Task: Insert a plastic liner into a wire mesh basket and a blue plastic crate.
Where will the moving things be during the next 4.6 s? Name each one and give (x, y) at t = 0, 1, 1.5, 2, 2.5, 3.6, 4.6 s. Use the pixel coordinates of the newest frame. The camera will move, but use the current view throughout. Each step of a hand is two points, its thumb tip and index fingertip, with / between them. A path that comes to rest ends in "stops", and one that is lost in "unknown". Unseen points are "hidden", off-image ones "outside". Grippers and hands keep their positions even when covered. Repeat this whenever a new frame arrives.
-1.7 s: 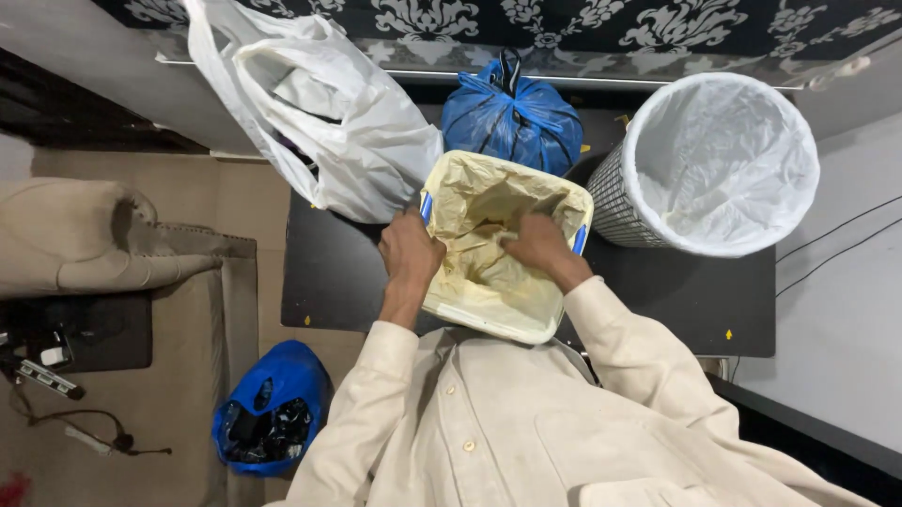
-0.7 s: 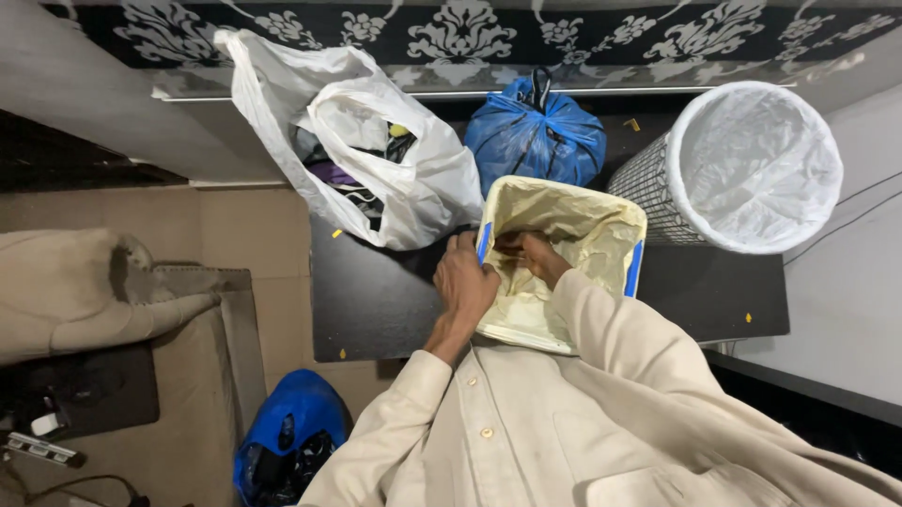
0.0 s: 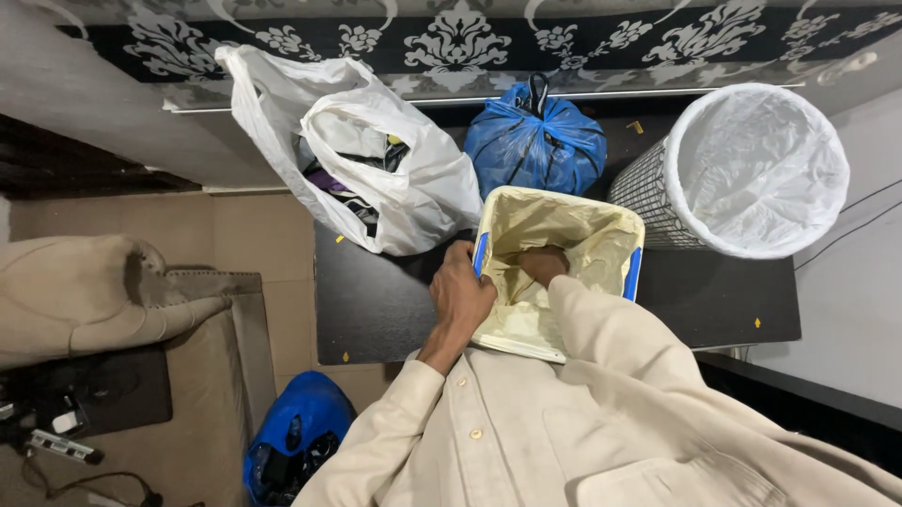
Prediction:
blue-handled plastic crate: (555, 273) (559, 277) (556, 279) (564, 291) (568, 291) stops
pale yellow plastic liner: (558, 253) (559, 254) (548, 265) (560, 271) (568, 274) stops
left hand: (483, 276)/(472, 252) (484, 276)/(474, 249) (482, 282)/(476, 265) (489, 287)/(482, 269) (490, 287)/(483, 268) (492, 290)/(484, 265) (497, 286)/(490, 259)
right hand: (519, 257)/(529, 254) (513, 251)/(512, 260) (530, 243)/(534, 236) (522, 275)/(525, 268) (498, 288)/(518, 293) (489, 271)/(488, 274) (529, 262)/(538, 258)

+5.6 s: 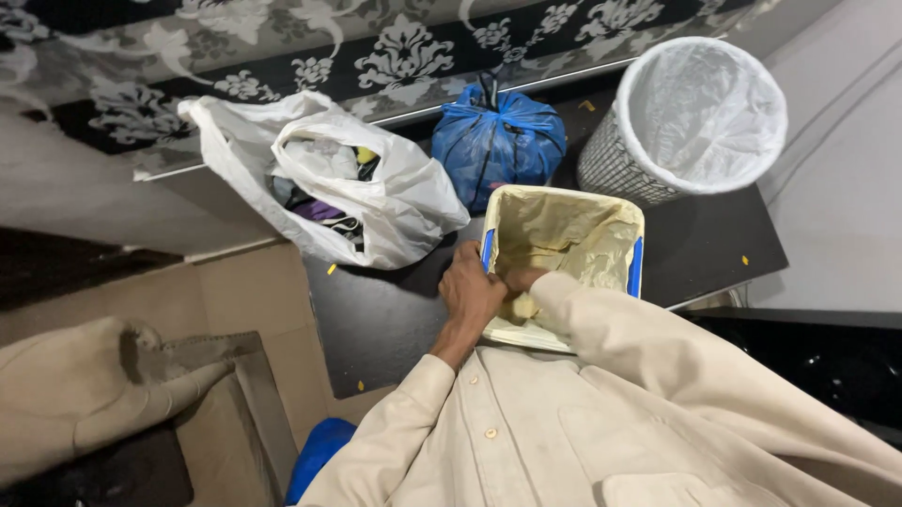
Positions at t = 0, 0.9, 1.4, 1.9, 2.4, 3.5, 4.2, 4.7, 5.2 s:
blue-handled plastic crate: (562, 268) (571, 288) (561, 283) (555, 290) (555, 289) (552, 278) stops
pale yellow plastic liner: (562, 253) (587, 270) (572, 266) (552, 271) (548, 270) (546, 271) (541, 275) (536, 275) (549, 281)
left hand: (489, 275)/(478, 251) (502, 279)/(492, 252) (499, 286)/(482, 251) (482, 280)/(477, 257) (482, 283)/(476, 263) (488, 293)/(473, 248) (484, 291)/(472, 246) (484, 292)/(474, 248) (462, 269)/(452, 261)
right hand: (507, 298)/(503, 283) (506, 315)/(510, 320) (519, 309)/(526, 303) (505, 326)/(516, 323) (504, 321)/(518, 320) (546, 242)/(545, 243) (522, 246)/(515, 239) (516, 265)/(509, 263) (630, 268)/(628, 250)

